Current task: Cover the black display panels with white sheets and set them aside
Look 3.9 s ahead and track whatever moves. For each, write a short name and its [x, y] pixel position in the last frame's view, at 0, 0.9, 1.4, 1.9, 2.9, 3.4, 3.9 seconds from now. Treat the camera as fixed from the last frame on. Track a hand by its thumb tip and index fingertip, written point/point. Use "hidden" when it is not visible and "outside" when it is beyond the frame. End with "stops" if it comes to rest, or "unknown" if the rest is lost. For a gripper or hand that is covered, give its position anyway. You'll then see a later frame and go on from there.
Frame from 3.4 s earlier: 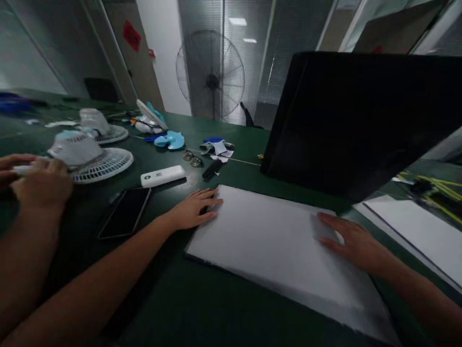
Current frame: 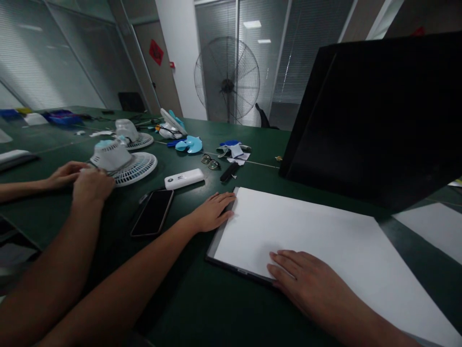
frosted translucent sheet: [437, 227] hidden hidden hidden [294, 245] [298, 248] [320, 242]

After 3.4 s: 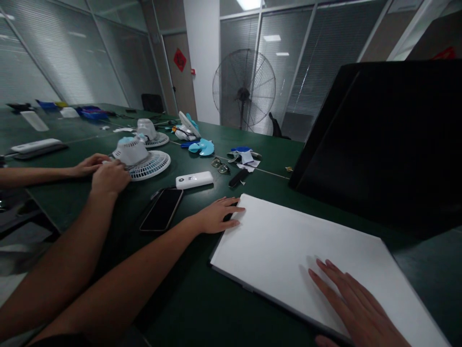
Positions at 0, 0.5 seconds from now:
frosted translucent sheet: [310, 265] [325, 264]

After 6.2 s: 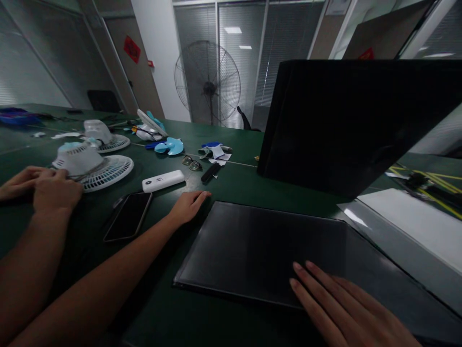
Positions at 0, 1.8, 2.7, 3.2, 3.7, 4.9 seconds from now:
glossy silver-grey film sheet: [386, 239] [301, 223] [262, 225] [262, 225] [262, 225] hidden
translucent white sheet: [422, 222] [422, 222] [422, 222] [391, 232] [365, 240] [266, 227]
left hand: [208, 192]/[211, 196] [210, 204]/[215, 198] [212, 211]/[213, 203] stops

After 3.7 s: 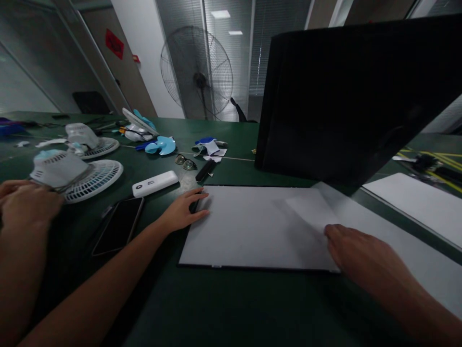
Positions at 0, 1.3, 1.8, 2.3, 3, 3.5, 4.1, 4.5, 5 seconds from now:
translucent white sheet: [375, 236] [266, 226] [266, 226] [266, 226] hidden hidden hidden hidden hidden
opaque white sheet: [426, 204] [426, 204] outside [363, 244] [262, 223] [266, 224] [264, 222] [264, 225] [266, 227]
frosted translucent sheet: hidden hidden [448, 218] [448, 218] [448, 218] [448, 218] [448, 218] [448, 218] [461, 221]
left hand: [208, 213]/[208, 196] [205, 214]/[213, 202] [207, 217]/[210, 203] [208, 216]/[211, 200] [208, 214]/[211, 199] [209, 213]/[210, 194] [218, 213]/[212, 191] [214, 214]/[210, 196] [213, 214]/[210, 198]
right hand: [335, 245]/[327, 245] [353, 212]/[356, 202] [411, 227]/[410, 231] [322, 255]/[300, 241] [308, 244]/[308, 213] [328, 274]/[319, 234] [329, 276]/[315, 233] [334, 275]/[317, 241] [401, 222]/[416, 216]

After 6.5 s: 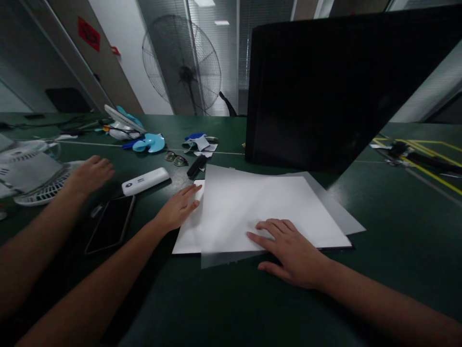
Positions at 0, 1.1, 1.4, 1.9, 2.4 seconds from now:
frosted translucent sheet: [271, 210] [249, 211] [253, 211] [250, 209] [250, 209]
right hand: [257, 267]/[246, 234] [308, 251]/[299, 213] [305, 252]/[292, 228] [307, 245]/[297, 232] [303, 241]/[295, 229]

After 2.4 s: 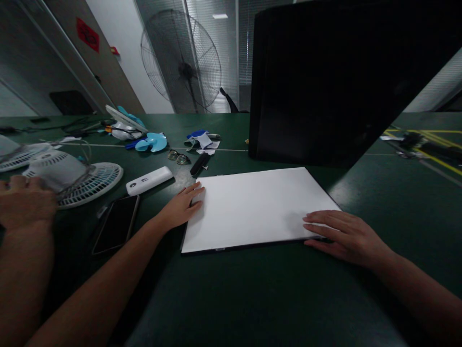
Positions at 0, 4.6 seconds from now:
left hand: [202, 202]/[204, 190] [203, 193]/[209, 187]
right hand: [313, 239]/[304, 227] [349, 327]/[305, 295]

